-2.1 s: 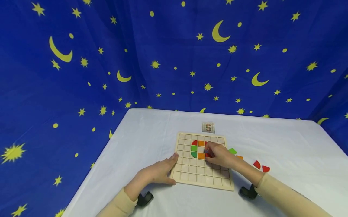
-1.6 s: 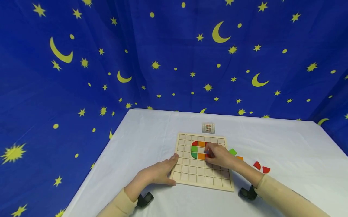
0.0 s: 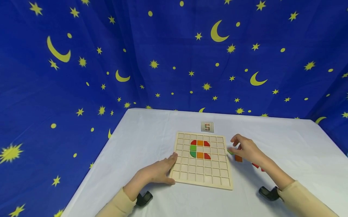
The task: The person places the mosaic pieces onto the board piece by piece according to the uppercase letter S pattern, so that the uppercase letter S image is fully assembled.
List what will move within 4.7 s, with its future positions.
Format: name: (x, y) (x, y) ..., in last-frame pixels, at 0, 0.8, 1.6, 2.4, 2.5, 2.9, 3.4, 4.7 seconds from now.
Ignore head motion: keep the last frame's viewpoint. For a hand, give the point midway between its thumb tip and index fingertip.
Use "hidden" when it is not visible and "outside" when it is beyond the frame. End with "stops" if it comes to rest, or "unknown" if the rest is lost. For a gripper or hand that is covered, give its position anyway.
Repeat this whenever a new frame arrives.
light green square mosaic piece: (231, 152) (231, 150) (234, 143) (221, 150) (218, 152) (211, 158) (208, 160) (207, 162)
right hand: (229, 146) (230, 152) (234, 144) (221, 150) (218, 152) (211, 158) (208, 160) (205, 162)

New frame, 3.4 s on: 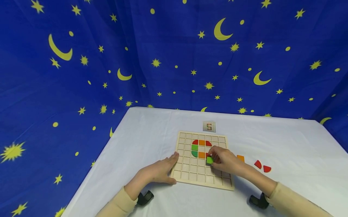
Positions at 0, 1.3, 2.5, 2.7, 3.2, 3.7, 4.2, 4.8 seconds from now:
right hand: (210, 161) (207, 162) (236, 150) (249, 150) (259, 160) (256, 165) (253, 165) (251, 165)

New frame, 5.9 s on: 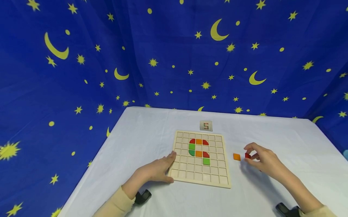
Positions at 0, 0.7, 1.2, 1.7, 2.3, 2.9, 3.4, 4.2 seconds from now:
red quarter-circle mosaic piece: (247, 156) (240, 151) (227, 152) (215, 157) (208, 164) (207, 166) (206, 167) (205, 170)
right hand: (244, 155) (237, 151) (223, 152) (210, 156) (200, 164) (200, 166) (200, 166) (202, 162)

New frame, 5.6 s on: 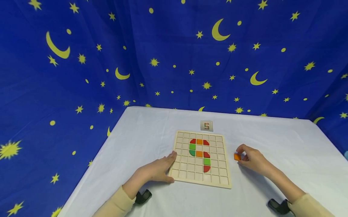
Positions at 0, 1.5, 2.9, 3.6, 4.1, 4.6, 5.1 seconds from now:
orange square mosaic piece: (237, 157) (215, 159) (199, 167) stops
right hand: (237, 157) (215, 159) (197, 167) (200, 163) (242, 152) (259, 165) (257, 167)

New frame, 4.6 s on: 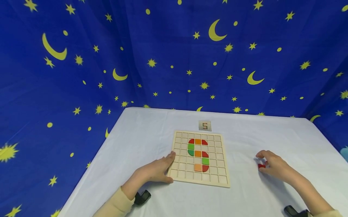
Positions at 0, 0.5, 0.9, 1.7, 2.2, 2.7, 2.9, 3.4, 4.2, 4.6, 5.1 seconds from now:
red quarter-circle mosaic piece: (262, 166) (258, 166) (257, 165) (233, 156) (203, 156) (192, 164) stops
right hand: (257, 164) (255, 166) (254, 165) (231, 154) (200, 155) (187, 162) (186, 164) stops

